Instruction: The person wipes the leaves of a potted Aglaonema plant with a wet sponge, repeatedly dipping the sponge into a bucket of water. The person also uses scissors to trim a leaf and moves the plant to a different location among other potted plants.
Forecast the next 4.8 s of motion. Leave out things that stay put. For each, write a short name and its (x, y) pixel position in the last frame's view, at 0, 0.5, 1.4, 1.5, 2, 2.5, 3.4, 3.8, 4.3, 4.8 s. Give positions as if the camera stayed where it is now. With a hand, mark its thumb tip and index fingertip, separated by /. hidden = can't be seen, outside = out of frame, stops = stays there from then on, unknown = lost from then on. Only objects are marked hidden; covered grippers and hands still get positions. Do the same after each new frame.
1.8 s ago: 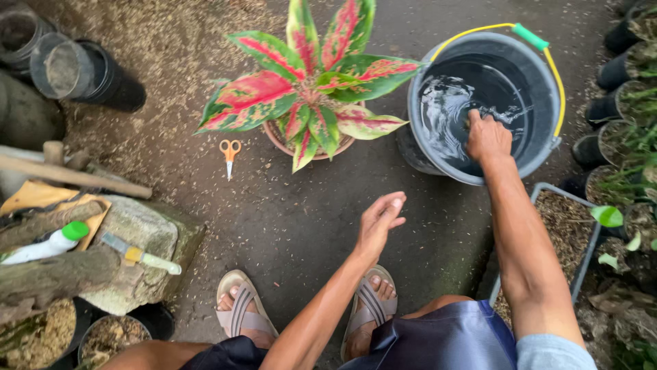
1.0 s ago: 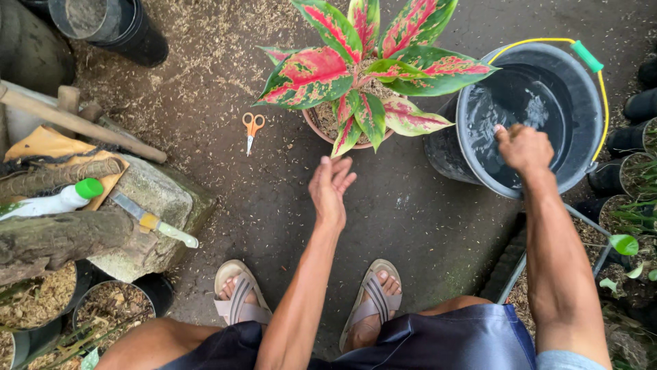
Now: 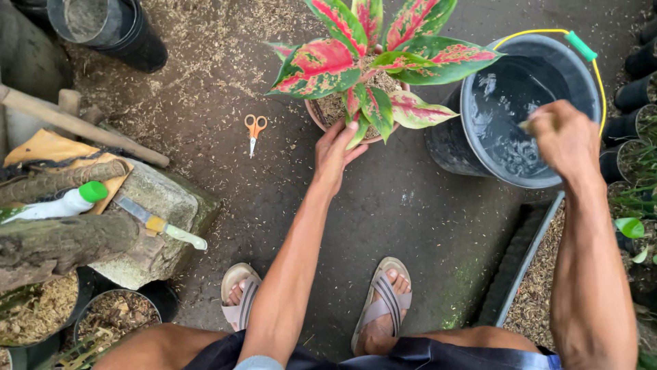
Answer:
yellow sponge: (531, 125) (373, 146) (348, 122) (348, 125) (366, 168) (380, 189) (567, 129) (520, 107) (522, 113) (525, 101)
left hand: (352, 124)/(353, 115) (354, 124)/(357, 108) (331, 124)/(353, 101) (316, 119)/(353, 103) (307, 125)/(354, 115) (399, 189)/(407, 186) (491, 95)/(502, 102) (498, 97)/(500, 108) (482, 94)/(487, 101) (506, 116)/(512, 115)
right hand: (543, 116)/(544, 115) (372, 151)/(370, 128) (365, 134)/(344, 117) (365, 141)/(347, 120) (383, 174)/(361, 154) (393, 194)/(400, 183) (573, 122)/(570, 116) (511, 110)/(524, 108) (512, 109)/(513, 115) (526, 97)/(515, 99)

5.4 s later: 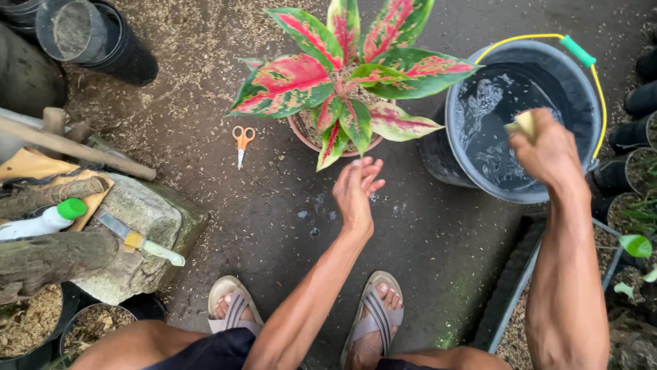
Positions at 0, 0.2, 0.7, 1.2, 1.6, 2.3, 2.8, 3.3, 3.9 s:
yellow sponge: (524, 125) (462, 133) (346, 109) (348, 103) (346, 108) (365, 132) (345, 90) (312, 96) (318, 101)
left hand: (357, 161)/(368, 159) (332, 157)/(351, 145) (360, 144)/(347, 117) (359, 152)/(344, 114) (356, 154)/(343, 121) (307, 149)/(323, 142) (316, 108)/(313, 101) (321, 123)/(320, 102) (320, 129)/(322, 105)
right hand: (515, 134)/(527, 119) (461, 148)/(454, 115) (366, 117)/(343, 95) (362, 110)/(341, 88) (370, 120)/(344, 93) (390, 149)/(367, 111) (367, 109)/(353, 78) (337, 116)/(319, 94) (345, 115)/(333, 97)

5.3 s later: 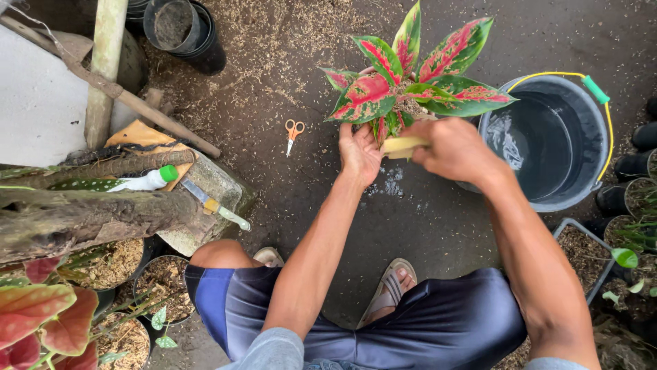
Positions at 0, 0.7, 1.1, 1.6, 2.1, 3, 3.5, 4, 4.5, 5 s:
yellow sponge: (401, 147) (378, 85) (385, 81) (379, 91) (391, 82) (350, 116) (348, 110) (469, 153) (435, 132) (418, 128)
left hand: (347, 116)/(380, 115) (326, 81)/(370, 74) (335, 82)/(377, 87) (330, 80)/(376, 74) (332, 80)/(378, 78) (320, 74)/(368, 77) (326, 78)/(372, 79) (358, 172)/(369, 171) (433, 144)/(438, 137) (440, 146)/(432, 136)
right hand: (420, 155)/(406, 137) (380, 104)/(386, 85) (392, 95)/(400, 80) (384, 108)/(389, 88) (397, 96)/(404, 79) (370, 126)/(369, 110) (357, 126)/(360, 109) (480, 160)/(486, 141) (455, 145)/(448, 129) (435, 133)/(425, 120)

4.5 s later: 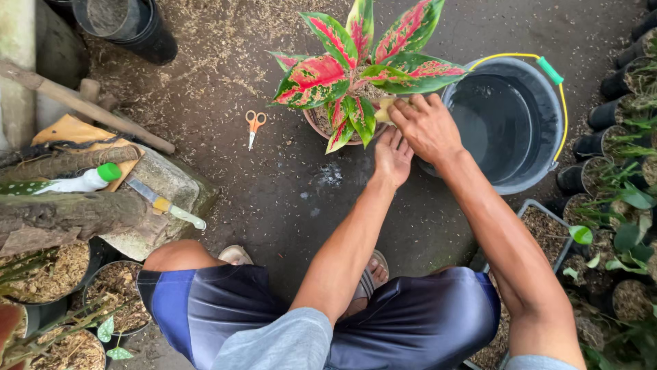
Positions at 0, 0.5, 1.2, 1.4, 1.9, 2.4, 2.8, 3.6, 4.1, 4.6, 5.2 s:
yellow sponge: (385, 111) (370, 109) (390, 128) (406, 150) (379, 97) (389, 119) (427, 184) (424, 211) (432, 213) (516, 142) (365, 73)
potted red and green Aglaonema plant: (355, 79) (355, 79) (355, 79) (355, 79) (355, 79) (355, 79) (355, 79) (356, 80) (348, 82) (336, 85) (336, 85)
left hand: (389, 126)/(396, 119) (397, 127)/(390, 118) (355, 130)/(389, 114) (373, 121)/(387, 110) (395, 136)/(383, 119) (368, 127)/(385, 109) (363, 145)/(368, 140) (344, 122)/(330, 120) (313, 107)/(308, 110) (283, 142)/(281, 137) (349, 107)/(322, 103)
right hand: (406, 124)/(397, 107) (386, 113)/(375, 100) (414, 137)/(400, 126) (430, 156)/(414, 149) (399, 104)/(391, 92) (411, 135)/(399, 125) (451, 189)/(438, 178) (441, 219)/(432, 205) (448, 220)/(439, 204) (519, 161)/(531, 129) (369, 82)/(371, 57)

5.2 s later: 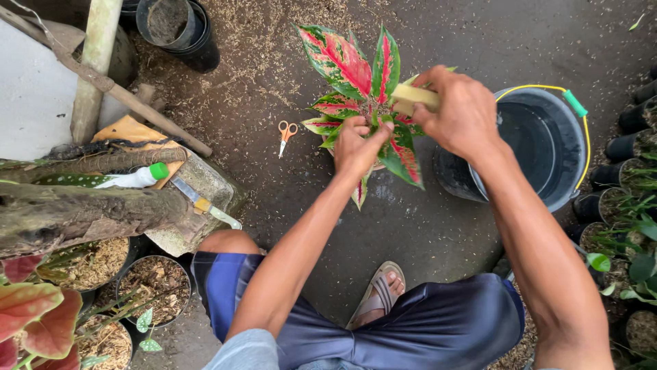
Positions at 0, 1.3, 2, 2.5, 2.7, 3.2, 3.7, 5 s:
yellow sponge: (414, 100) (378, 117) (424, 113) (410, 150) (395, 147) (394, 150) (387, 126) (383, 158)
left hand: (389, 128)/(362, 122) (374, 126)/(381, 114) (349, 117)/(368, 118) (396, 160)/(390, 140) (394, 163)/(387, 139) (391, 164)/(385, 136) (390, 163)/(385, 136) (344, 143)/(382, 130)
right hand: (417, 108)/(421, 86) (389, 126)/(378, 111) (431, 127)/(425, 104) (423, 158)/(418, 142) (414, 154)/(407, 143) (411, 164)/(406, 155) (401, 133)/(401, 130) (403, 175)/(385, 161)

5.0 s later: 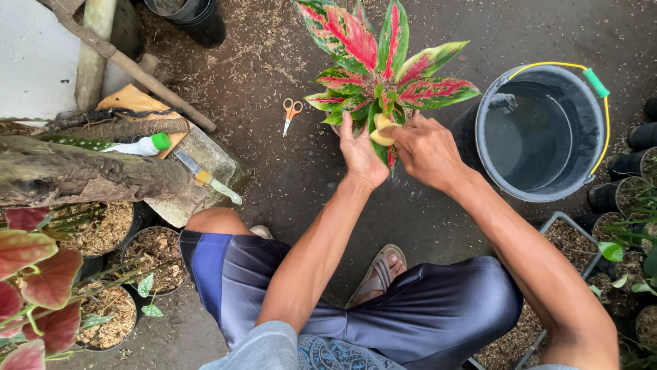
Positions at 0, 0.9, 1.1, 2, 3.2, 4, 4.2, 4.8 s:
yellow sponge: (383, 129) (385, 181) (417, 189) (442, 199) (436, 83) (383, 113) (396, 126) (377, 145)
left hand: (343, 114)/(384, 103) (359, 118)/(383, 106) (344, 139)/(353, 131) (328, 124)/(327, 116) (382, 115)/(394, 111) (391, 146)/(387, 121) (394, 148)/(396, 125) (363, 126)/(383, 113)
right hand: (403, 148)/(384, 132) (405, 190)/(390, 178) (439, 190)/(422, 178) (457, 206)/(440, 188) (446, 87)/(440, 66) (400, 129)/(394, 117) (414, 132)/(404, 122) (396, 153)/(383, 142)

